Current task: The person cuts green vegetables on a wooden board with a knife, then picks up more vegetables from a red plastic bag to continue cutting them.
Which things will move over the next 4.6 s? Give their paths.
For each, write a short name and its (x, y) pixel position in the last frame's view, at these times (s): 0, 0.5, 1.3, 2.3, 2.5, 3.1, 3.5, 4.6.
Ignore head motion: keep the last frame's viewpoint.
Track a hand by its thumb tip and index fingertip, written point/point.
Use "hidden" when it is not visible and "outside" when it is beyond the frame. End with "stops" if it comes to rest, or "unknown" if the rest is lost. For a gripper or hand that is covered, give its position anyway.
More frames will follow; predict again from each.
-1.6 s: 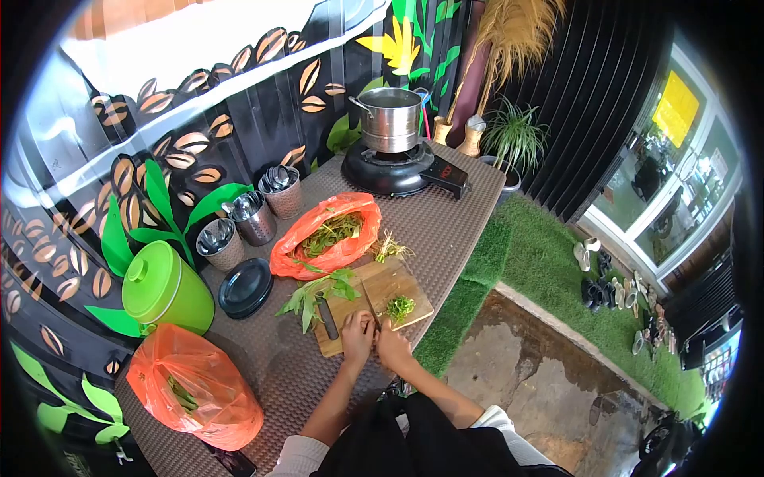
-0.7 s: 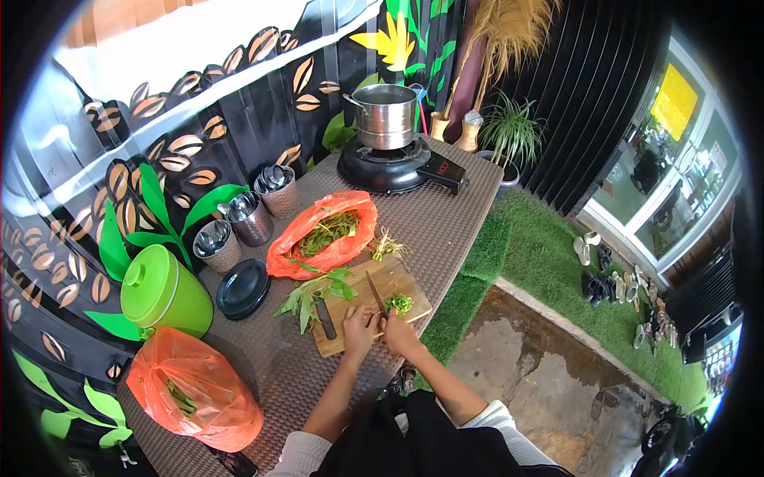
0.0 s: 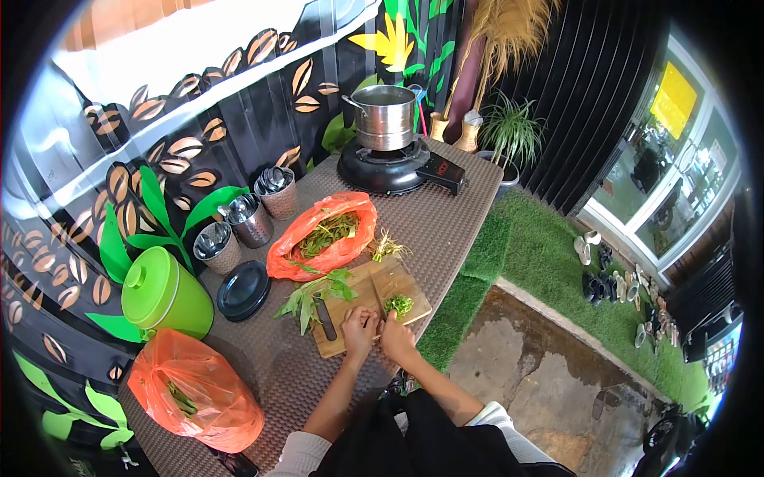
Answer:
leafy green vegetable sprig: (339, 285) (339, 285) (342, 283) (343, 282) (344, 282) (345, 282) (350, 313) (369, 316)
left hand: (373, 313)/(371, 309) (369, 296)/(369, 291) (335, 279)/(330, 277) (341, 280)/(338, 275) (340, 278)/(338, 272) (342, 271)/(338, 268) (353, 302)/(349, 300) (373, 314)/(372, 309)

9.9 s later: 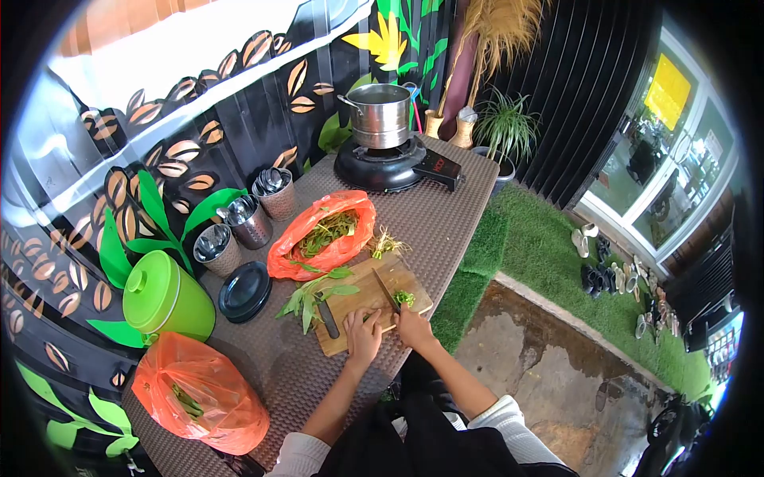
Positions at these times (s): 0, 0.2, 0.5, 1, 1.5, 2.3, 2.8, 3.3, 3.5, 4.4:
right hand: (396, 313)/(406, 309) (393, 315)/(403, 311) (395, 322)/(405, 317) (391, 321)/(399, 315) (391, 322)/(399, 314) (394, 320)/(402, 313) (392, 321)/(398, 312) (391, 320)/(399, 314) (387, 324)/(396, 319) (387, 326)/(396, 320)

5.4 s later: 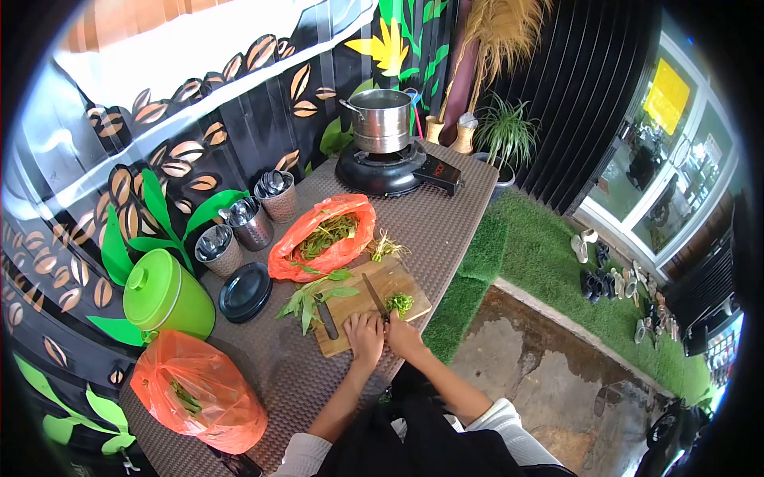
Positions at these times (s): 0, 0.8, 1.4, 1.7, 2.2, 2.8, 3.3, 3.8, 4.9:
right hand: (388, 323)/(395, 317) (385, 331)/(394, 326) (391, 325)/(399, 319) (387, 338)/(396, 332) (393, 338)/(399, 332) (388, 338)/(397, 330) (391, 331)/(395, 325) (391, 335)/(397, 323) (391, 324)/(398, 316)

